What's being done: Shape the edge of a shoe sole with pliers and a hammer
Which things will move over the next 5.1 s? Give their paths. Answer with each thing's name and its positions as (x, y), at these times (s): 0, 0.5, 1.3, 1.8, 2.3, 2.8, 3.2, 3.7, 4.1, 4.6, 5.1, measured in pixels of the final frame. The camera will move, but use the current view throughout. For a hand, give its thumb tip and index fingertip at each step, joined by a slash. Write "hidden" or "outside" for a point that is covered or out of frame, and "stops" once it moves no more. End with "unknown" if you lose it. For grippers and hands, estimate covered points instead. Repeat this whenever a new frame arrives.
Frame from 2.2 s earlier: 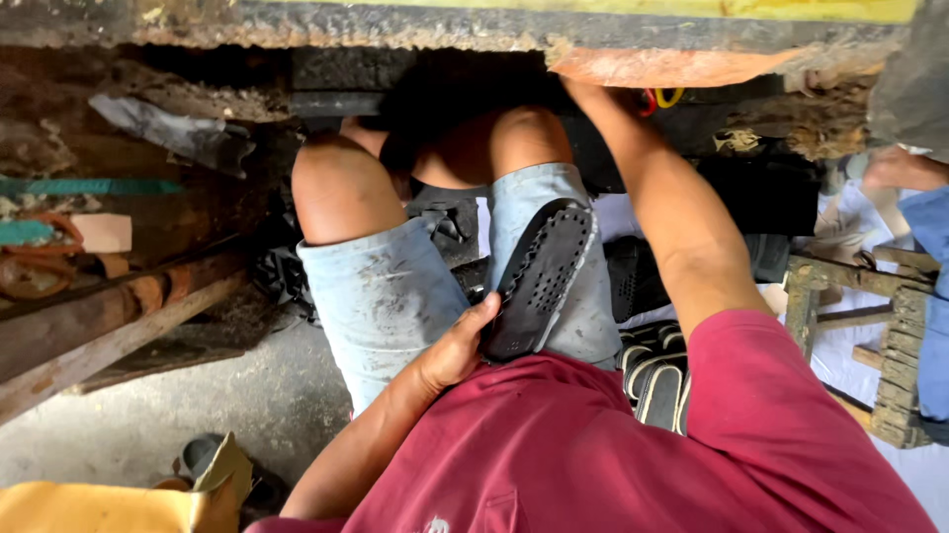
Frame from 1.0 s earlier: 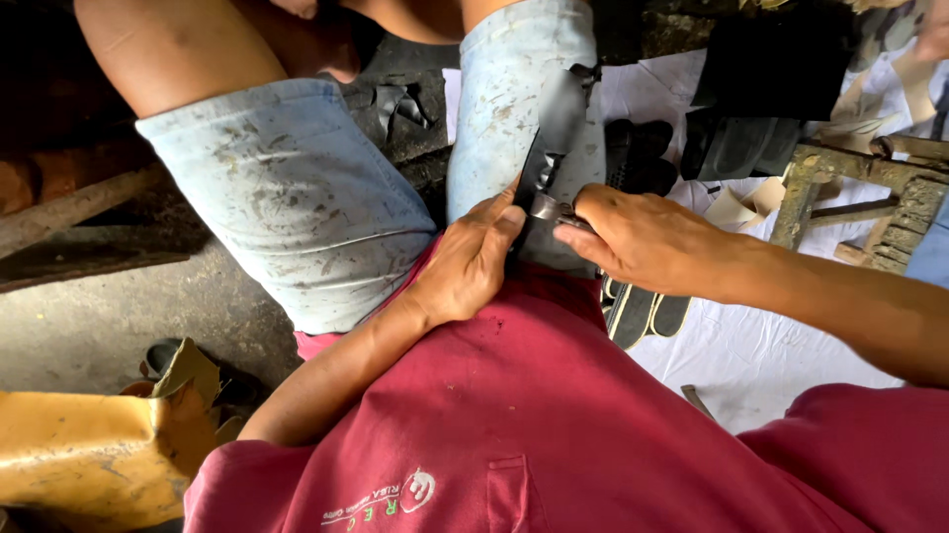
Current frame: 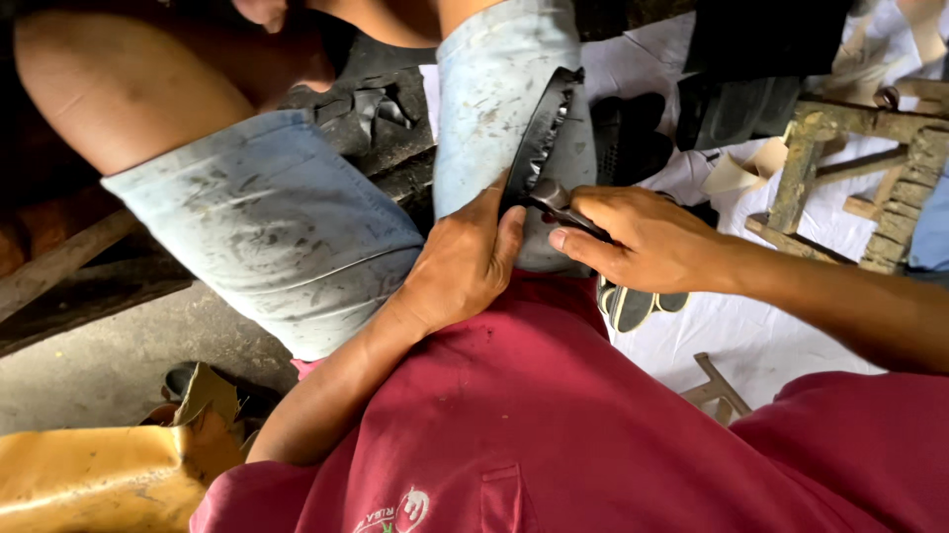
black shoe sole: (537, 151) (531, 227) (494, 165) (505, 165) (487, 177) (486, 184) (501, 175) (491, 183) (485, 199) (467, 222) (499, 186)
metal pincer pliers: (566, 212) (544, 294) (535, 208) (556, 211) (545, 193) (536, 182) (554, 171) (563, 158) (542, 147) (541, 192) (561, 183)
left hand: (522, 214)/(515, 172) (488, 304)/(514, 242) (488, 229)/(490, 171) (505, 218)/(500, 155) (479, 188)/(485, 150) (489, 171)/(495, 134) (513, 184)/(509, 131) (514, 162)/(499, 130) (488, 150)/(493, 103) (482, 168)/(504, 108) (521, 192)/(519, 108)
right hand: (562, 241)/(594, 238) (557, 318)/(583, 301) (543, 230)/(577, 219) (553, 238)/(597, 242) (537, 215)/(577, 212) (533, 197)/(558, 174) (564, 196)/(597, 181) (556, 199)/(596, 179) (536, 173)/(565, 152) (538, 220)/(580, 209) (563, 212)/(594, 205)

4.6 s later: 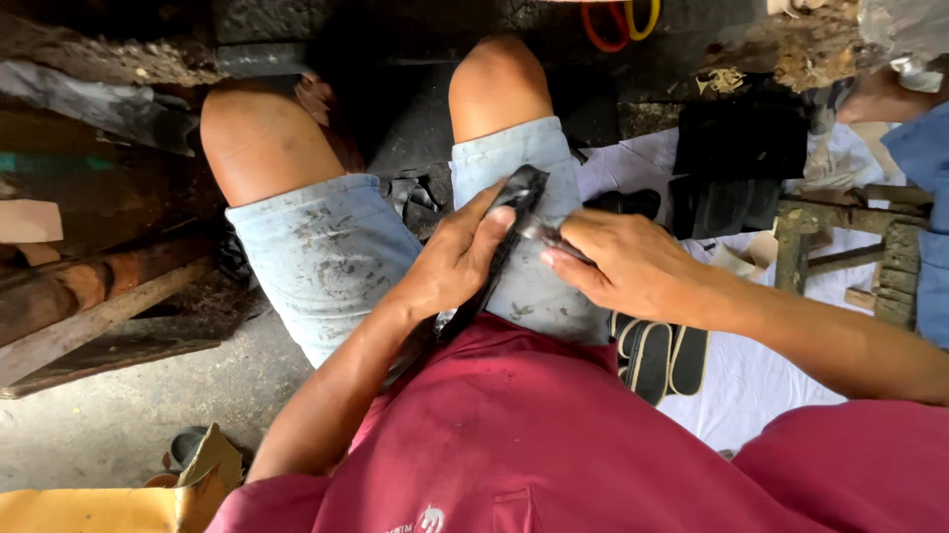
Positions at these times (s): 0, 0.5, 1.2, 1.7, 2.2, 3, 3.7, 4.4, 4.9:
black shoe sole: (492, 258) (518, 232) (450, 273) (494, 240) (432, 295) (445, 276) (442, 281) (418, 303) (448, 296)
metal pincer pliers: (552, 240) (568, 234) (497, 264) (548, 237) (487, 274) (495, 279) (495, 282) (449, 306) (499, 304)
left hand: (506, 212)/(522, 173) (536, 235)/(534, 174) (445, 251)/(452, 180) (509, 236)/(518, 169) (431, 279)/(433, 207) (457, 284)/(456, 206) (453, 288)/(458, 222) (413, 293)/(422, 227) (451, 304)/(453, 236)
right hand: (550, 262)/(584, 255) (571, 256)/(596, 253) (506, 275)/(518, 249) (541, 278)/(568, 265) (473, 289)/(498, 275) (495, 297)/(517, 296) (495, 310)/(517, 308) (444, 324)/(465, 316) (491, 327)/(503, 333)

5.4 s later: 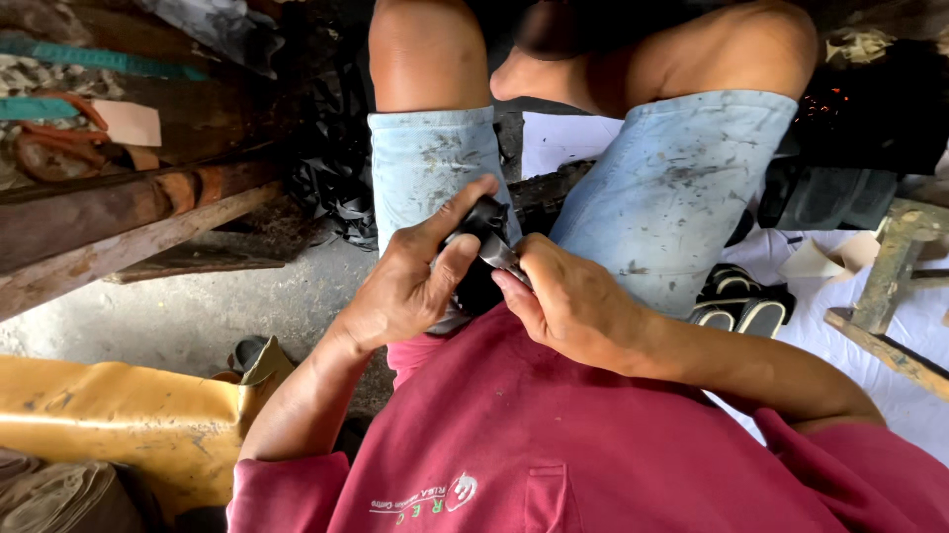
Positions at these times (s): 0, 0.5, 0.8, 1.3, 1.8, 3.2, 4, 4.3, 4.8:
black shoe sole: (477, 252) (508, 247) (485, 251) (449, 264) (502, 270) (523, 177) (514, 181) (483, 177) (518, 191)
metal pincer pliers: (507, 262) (562, 257) (520, 259) (488, 285) (550, 291) (529, 233) (524, 241) (497, 249) (547, 266)
left hand: (467, 240)/(487, 175) (499, 251)/(509, 180) (476, 256)/(494, 185) (428, 253)/(440, 213) (503, 290)/(510, 222) (500, 216)/(513, 135) (482, 229)/(492, 171) (449, 209)/(451, 171) (498, 249)/(509, 195)
right hand: (497, 281)/(516, 272) (548, 286)/(566, 300) (517, 290)/(526, 290) (468, 318)/(484, 301) (538, 320)/(563, 338) (525, 258)/(520, 240) (521, 268)/(519, 252) (480, 268)/(485, 275) (530, 289)/(535, 303)

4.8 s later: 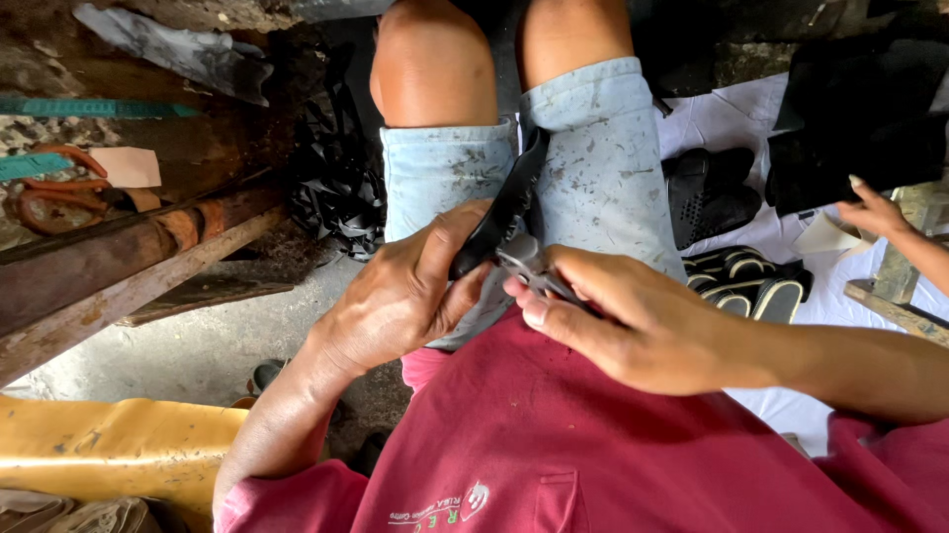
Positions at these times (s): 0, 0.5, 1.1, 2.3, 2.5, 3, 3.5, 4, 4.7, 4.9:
black shoe sole: (504, 203) (468, 200) (479, 202) (609, 271) (597, 265) (625, 251) (630, 231) (633, 225) stops
metal pincer pliers: (541, 275) (472, 275) (470, 283) (606, 357) (596, 347) (635, 347) (618, 317) (655, 324) (624, 317) (658, 293)
left hand: (490, 263)/(496, 208) (424, 255)/(432, 221) (416, 279)/(442, 237) (567, 366)/(588, 323) (559, 339)/(568, 315) (596, 349)/(592, 277) (601, 300)/(621, 290) (624, 320)/(614, 267) (608, 298)/(610, 268) (617, 303)/(598, 278)
right hand: (526, 300)/(534, 313) (459, 299)/(487, 306) (464, 304)/(485, 303) (612, 384)/(643, 369) (598, 364)/(627, 352) (639, 371)/(654, 374) (627, 335)/(656, 321) (653, 345)/(680, 343) (624, 327)/(645, 313) (655, 320)/(681, 320)

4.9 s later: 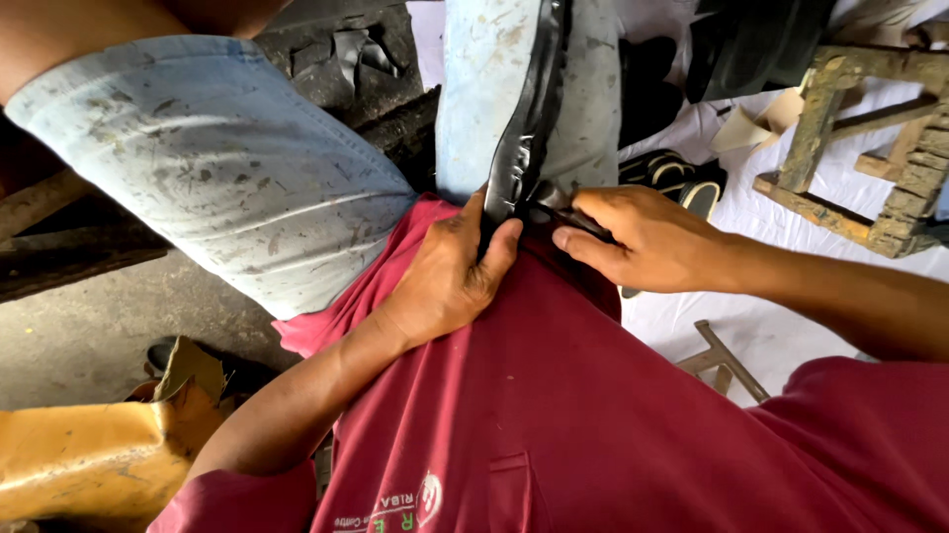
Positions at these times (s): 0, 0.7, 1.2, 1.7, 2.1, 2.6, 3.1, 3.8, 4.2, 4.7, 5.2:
black shoe sole: (528, 127) (521, 132) (542, 126) (536, 113) (549, 115) (525, 126) (535, 133) (534, 140) (559, 46) (572, 58) (561, 102)
metal pincer pliers: (566, 213) (540, 211) (571, 214) (544, 206) (569, 191) (557, 186) (565, 157) (576, 119) (630, 89) (569, 120) (599, 134)
left hand: (519, 231)/(501, 202) (501, 221)/(513, 186) (533, 215)/(514, 158) (524, 179)/(523, 138) (537, 197)/(535, 133) (512, 174)/(520, 145) (525, 141)/(537, 102) (551, 69)/(554, 65) (560, 49)/(556, 52) (569, 53)/(590, 20) (562, 130)/(582, 66)
right hand: (565, 245)/(594, 242) (543, 223)/(577, 199) (562, 234)/(590, 237) (545, 225)/(576, 203) (572, 212)/(596, 207) (543, 201)/(569, 195) (561, 179)/(592, 162) (570, 145)/(605, 146) (596, 128)/(636, 127) (561, 136)/(589, 131) (590, 165)/(631, 178)

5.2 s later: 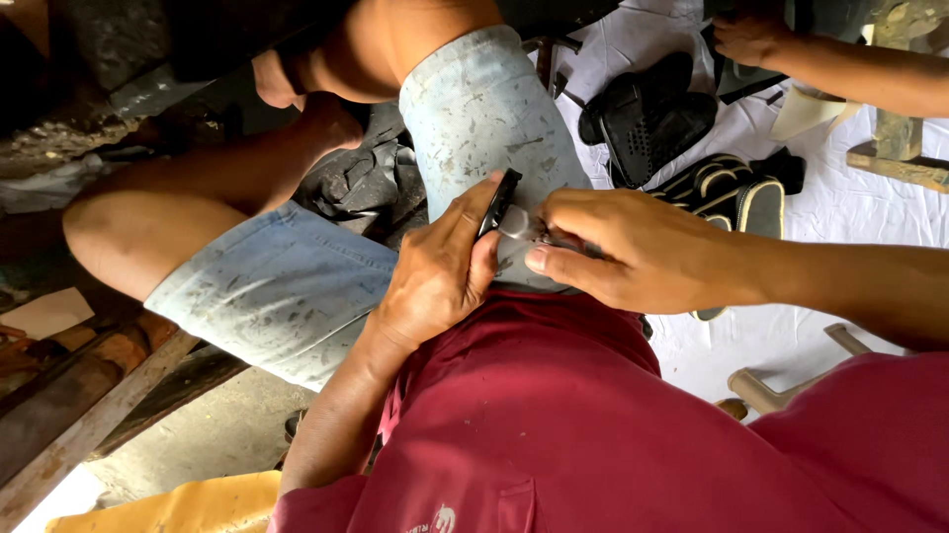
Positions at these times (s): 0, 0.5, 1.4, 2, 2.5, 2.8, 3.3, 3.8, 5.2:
black shoe sole: (492, 215) (489, 206) (396, 266) (492, 244) (465, 194) (492, 202) (389, 263) (379, 286) (353, 291)
metal pincer pliers: (534, 231) (524, 236) (423, 273) (618, 239) (573, 247) (542, 225) (426, 270) (430, 276) (393, 286)
left hand: (497, 239)/(506, 180) (487, 210)/(502, 160) (372, 284)/(387, 214) (575, 258)/(564, 196) (465, 198)/(477, 153) (501, 218)/(507, 164) (372, 272)/(383, 208) (374, 287)/(383, 223) (333, 293)/(328, 239)
right hand: (531, 259)/(575, 259) (517, 260)/(547, 266) (421, 293)/(450, 282) (573, 241)/(605, 254) (538, 282)/(545, 280) (523, 258)/(557, 260) (423, 293)/(456, 275) (428, 304)/(456, 305) (380, 312)/(411, 311)

